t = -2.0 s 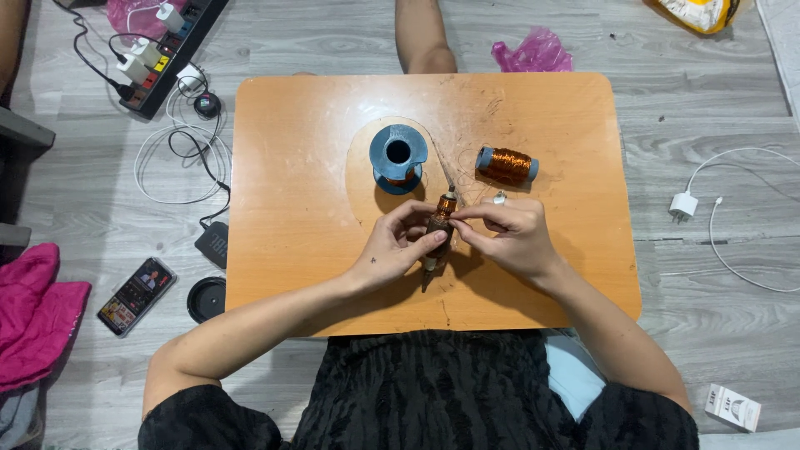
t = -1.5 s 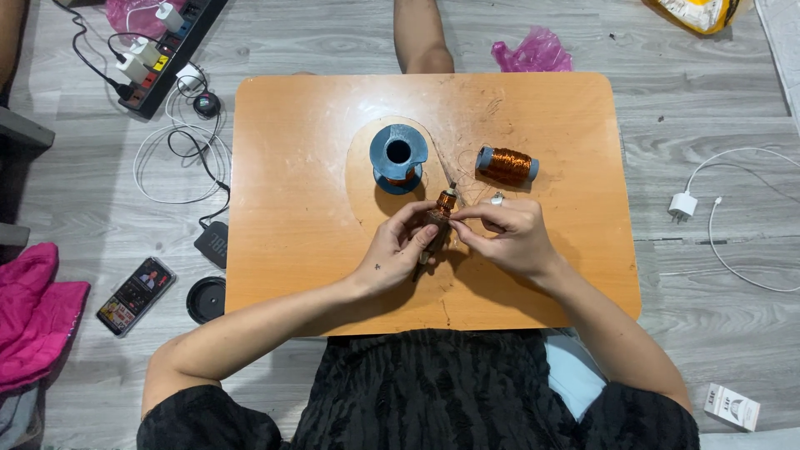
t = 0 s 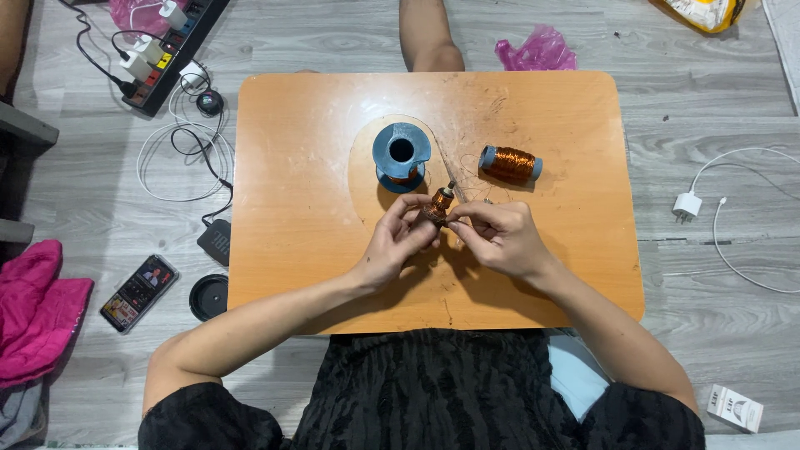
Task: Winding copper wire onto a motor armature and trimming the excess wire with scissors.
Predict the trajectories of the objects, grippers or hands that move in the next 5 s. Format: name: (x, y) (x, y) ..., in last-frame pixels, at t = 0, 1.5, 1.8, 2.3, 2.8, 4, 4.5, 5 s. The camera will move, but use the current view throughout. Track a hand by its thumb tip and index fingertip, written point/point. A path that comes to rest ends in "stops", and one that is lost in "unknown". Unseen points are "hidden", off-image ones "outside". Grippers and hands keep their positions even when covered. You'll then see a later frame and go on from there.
left hand: (428, 224)/(431, 197) (426, 212)/(434, 190) (424, 212)/(433, 196) (443, 233)/(441, 201) (429, 217)/(438, 201) (441, 226)/(441, 203) (430, 217)/(442, 206) (450, 240)/(448, 210)
right hand: (455, 225)/(448, 224) (455, 225)/(451, 221) (451, 221)/(447, 195) (453, 223)/(449, 194) (459, 219)/(448, 189) (455, 224)/(443, 189) (459, 222)/(450, 197) (454, 228)/(447, 203)

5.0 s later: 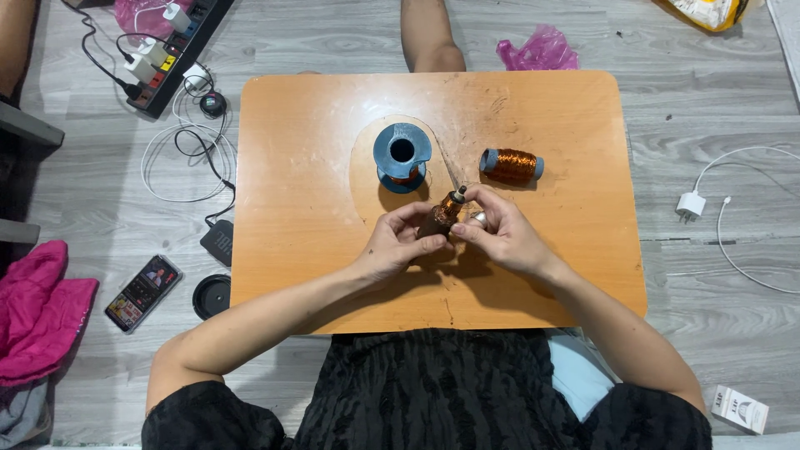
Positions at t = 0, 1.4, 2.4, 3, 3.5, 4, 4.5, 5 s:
left hand: (450, 240)/(448, 210) (442, 231)/(448, 212) (435, 219)/(445, 209) (436, 220)/(444, 208) (433, 217)/(449, 210) (435, 216)/(452, 210) (434, 207)/(445, 205) (425, 201)/(444, 205)
right hand: (454, 228)/(447, 203) (454, 225)/(442, 198) (457, 224)/(443, 198) (456, 226)/(441, 198) (452, 226)/(433, 193) (450, 226)/(432, 197) (453, 215)/(438, 194) (456, 214)/(440, 190)

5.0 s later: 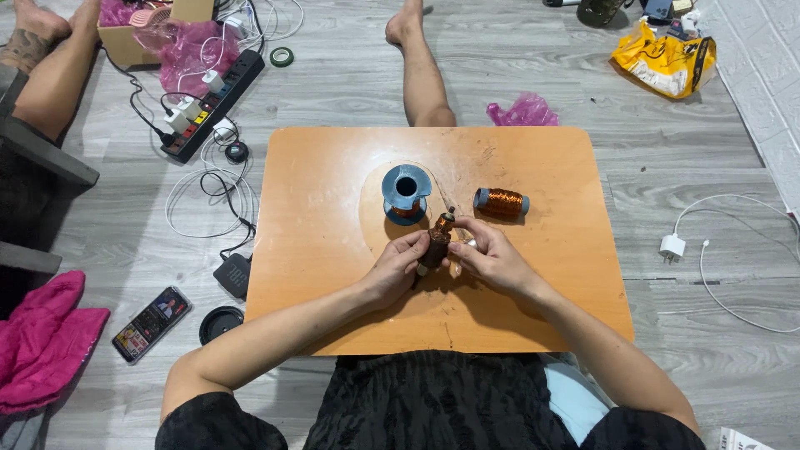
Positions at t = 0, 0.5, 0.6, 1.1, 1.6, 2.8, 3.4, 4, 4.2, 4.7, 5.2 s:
left hand: (424, 235)/(442, 240) (426, 232)/(442, 238) (429, 237)/(442, 238) (442, 253)/(442, 237) (436, 243)/(445, 235) (435, 251)/(436, 240) (434, 251)/(432, 242) (435, 249)/(434, 240) (433, 248)/(436, 241) (443, 249)/(446, 239) (435, 242)/(446, 238)

